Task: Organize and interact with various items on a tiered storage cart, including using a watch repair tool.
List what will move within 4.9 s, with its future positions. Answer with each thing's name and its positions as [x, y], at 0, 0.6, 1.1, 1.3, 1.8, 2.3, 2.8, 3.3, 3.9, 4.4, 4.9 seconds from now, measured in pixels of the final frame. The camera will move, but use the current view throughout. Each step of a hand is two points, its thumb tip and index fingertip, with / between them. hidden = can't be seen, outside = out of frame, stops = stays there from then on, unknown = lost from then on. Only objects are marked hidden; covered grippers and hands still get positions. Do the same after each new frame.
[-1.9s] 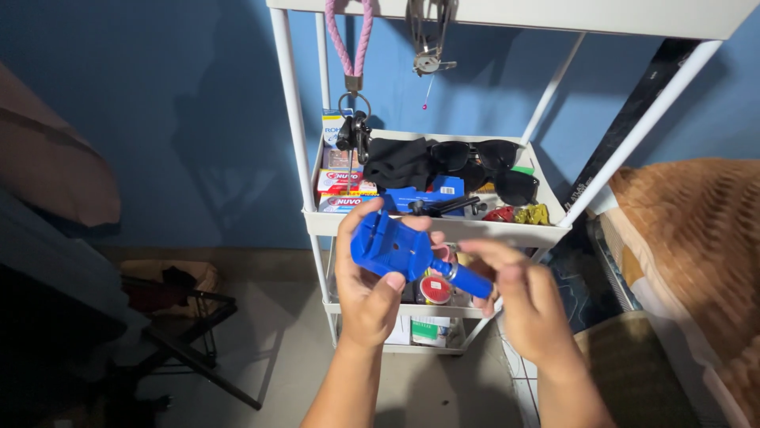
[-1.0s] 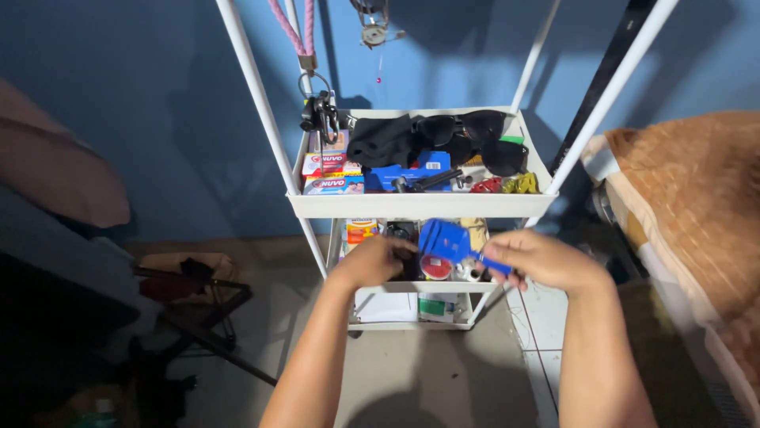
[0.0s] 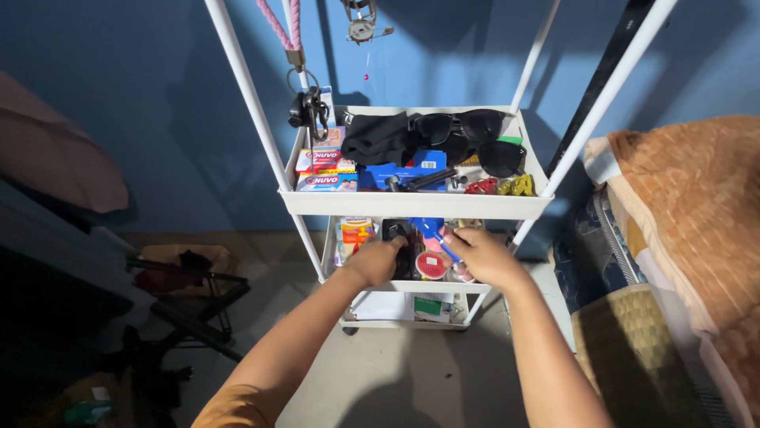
blue watch link remover tool: [435, 233] [395, 235] [410, 278] [410, 267] [409, 247] [412, 244] [403, 246] [404, 247] [408, 248] hidden hidden
beige plastic holder: [470, 226] [470, 226] [470, 226] [470, 226] [470, 226] [470, 226] [470, 226] [465, 240] [465, 240] [419, 246] [390, 254]
small pink case: hidden [430, 241] [430, 241] [430, 241] [430, 241] [430, 241] [430, 241] [430, 241] [430, 241] [447, 237] [456, 234]
left hand: [390, 262]/[404, 248] [382, 216]/[387, 212] [385, 284]/[381, 276] [392, 278]/[388, 270] [405, 268]/[397, 252] [389, 266]/[378, 258] [388, 271]/[383, 247] [414, 279]/[408, 255] [418, 283]/[412, 258] [433, 246]/[415, 226] [398, 249]/[390, 245]
right hand: [443, 241]/[444, 253] [416, 256]/[418, 252] [442, 282]/[439, 285] [445, 265]/[438, 283] [418, 260]/[424, 255] [412, 271]/[421, 257] [445, 257]/[444, 234] [457, 253]/[457, 232] [459, 254]/[465, 235] [455, 231]/[461, 218] [461, 246]/[456, 231]

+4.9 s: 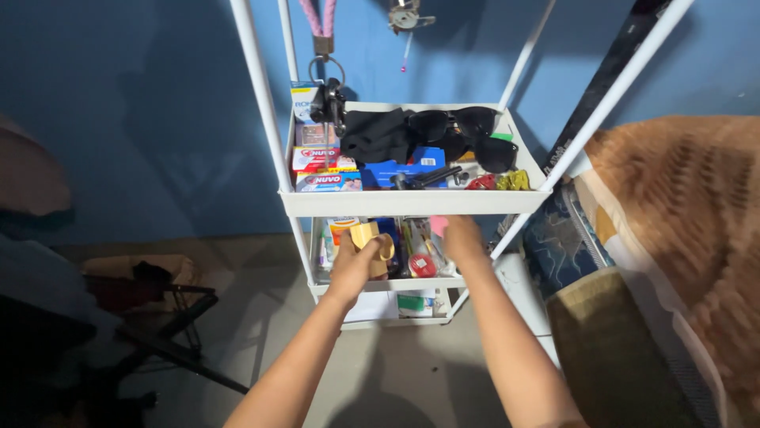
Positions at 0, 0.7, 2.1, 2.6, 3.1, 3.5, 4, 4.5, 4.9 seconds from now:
blue watch link remover tool: hidden hidden [394, 239] [399, 237] [393, 237] [391, 238] [392, 233] [386, 217] [386, 217]
beige plastic holder: [372, 245] [376, 251] [451, 237] stops
left hand: [379, 240]/[369, 235] [370, 235]/[371, 234] [397, 279]/[395, 278] [396, 266]/[396, 259] [395, 267]/[387, 256] [396, 269]/[391, 253] [408, 264]/[401, 257] [423, 272]/[418, 260] [432, 249]/[429, 235]
right hand: [439, 235]/[435, 220] [426, 259]/[430, 252] [419, 261]/[414, 250] [414, 271]/[414, 261] [405, 269]/[414, 263] [406, 261]/[415, 256] [428, 252]/[428, 245] [429, 262]/[431, 259] [443, 233]/[444, 217]

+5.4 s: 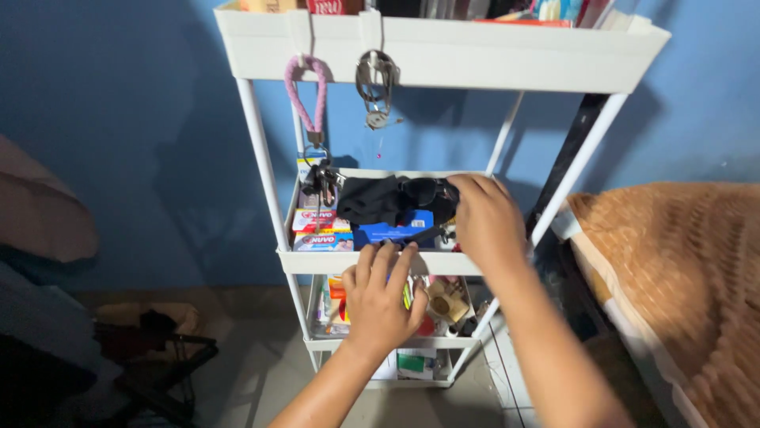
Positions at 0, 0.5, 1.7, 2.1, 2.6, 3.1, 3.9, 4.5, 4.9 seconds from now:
black sunglasses: [432, 190] [449, 203] [407, 257] [404, 255] [394, 291] [408, 283] [400, 298] [455, 165] [441, 169]
dark sunglasses: hidden hidden [397, 271] [396, 269] [387, 304] [352, 289] [387, 309] [448, 177] [437, 206]
left hand: [418, 283]/[410, 244] [416, 287]/[409, 245] [412, 294]/[336, 215] [359, 268]/[327, 231] [347, 299]/[348, 279] [325, 288]/[331, 289] [360, 303]/[367, 292] [402, 178]/[387, 137] [408, 207]/[408, 189]
right hand: [461, 204]/[452, 180] [466, 211]/[459, 193] [440, 272]/[429, 234] [406, 301]/[405, 242] [411, 312]/[401, 271] [420, 307]/[415, 274] [412, 313]/[408, 287] [469, 189]/[469, 159] [461, 191]/[462, 165]

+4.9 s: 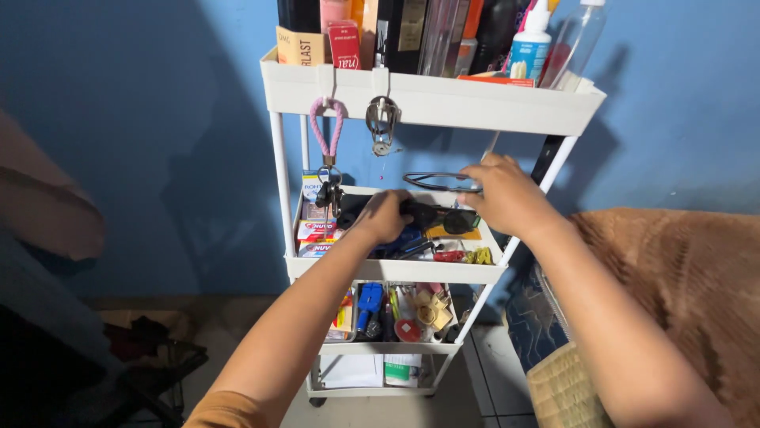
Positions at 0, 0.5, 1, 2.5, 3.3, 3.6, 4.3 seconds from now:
black sunglasses: [442, 183] [430, 224] [431, 221] [435, 228] [435, 228] [435, 228] hidden
dark sunglasses: [437, 218] [427, 234] [428, 230] [434, 249] [434, 249] [434, 249] hidden
left hand: [411, 218]/[411, 202] [402, 222]/[409, 210] [415, 216]/[421, 202] [381, 353]/[381, 349] [402, 362]/[399, 349] [406, 365]/[402, 343] [459, 151]/[473, 112]
right hand: [461, 202]/[463, 179] [456, 232]/[453, 219] [456, 235]/[456, 219] [446, 364]/[434, 351] [420, 345]/[422, 343] [419, 343]/[418, 339] [506, 109]/[515, 102]

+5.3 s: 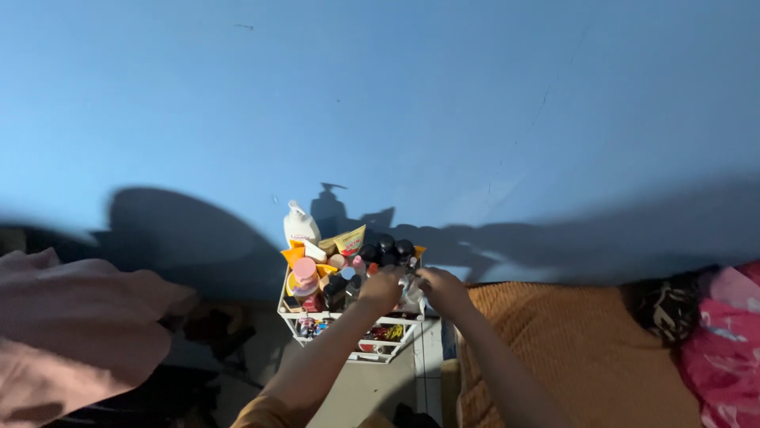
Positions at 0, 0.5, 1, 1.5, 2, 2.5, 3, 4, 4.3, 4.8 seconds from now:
clear perfume bottle with black label: hidden hidden hidden hidden hidden hidden [368, 272] [361, 278] [375, 270] [358, 297]
black perfume bottle with gold label: [335, 291] [335, 291] [335, 291] [335, 291] [336, 269] [341, 269] [326, 266] [340, 274] hidden hidden
clear spray bottle: [414, 291] [422, 290] [419, 290] [419, 290] [417, 276] [427, 281] stops
left hand: [401, 290]/[403, 272] [400, 290]/[401, 273] [404, 290]/[403, 271] [396, 291]/[395, 276] [340, 274]/[331, 259] [347, 271]/[338, 259] [320, 244]/[318, 239] [338, 284]/[339, 262] [345, 271]/[347, 247] [347, 306]/[360, 292]
right hand: [418, 286]/[416, 280] [420, 299]/[415, 286] [433, 302]/[416, 281] [406, 256]/[407, 236] [410, 274]/[408, 262] [373, 272]/[364, 258] [381, 256]/[382, 243] [357, 282]/[361, 264] [386, 251]/[398, 240] [383, 247]/[381, 240]

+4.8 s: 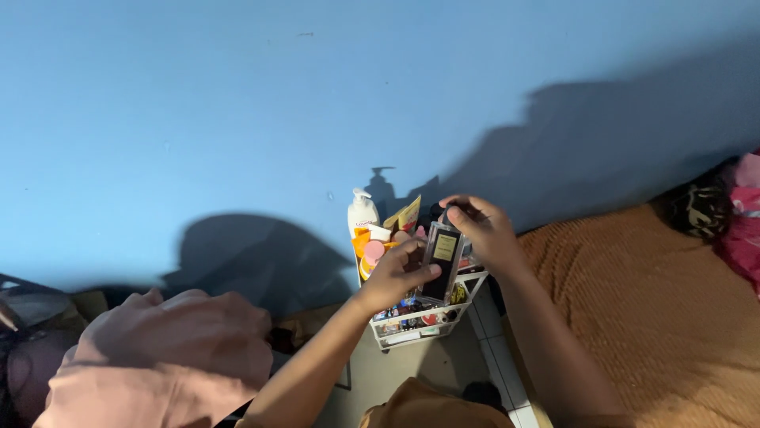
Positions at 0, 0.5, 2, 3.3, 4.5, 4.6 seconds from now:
clear perfume bottle with black label: [441, 259] [428, 218] [418, 260] [426, 261] stops
pink-capped bottle: [374, 253] [374, 253] [374, 253] [368, 244] [458, 285] [462, 296]
left hand: [435, 268]/[439, 255] [394, 203]/[465, 214] [408, 269]/[401, 249] [376, 254]/[361, 239] [427, 295]/[424, 285] [434, 313]/[431, 304]
right hand: [449, 209]/[443, 206] [433, 151]/[447, 167] [429, 262]/[418, 247] [466, 268]/[478, 245] [455, 299]/[453, 270] [458, 314]/[454, 286]

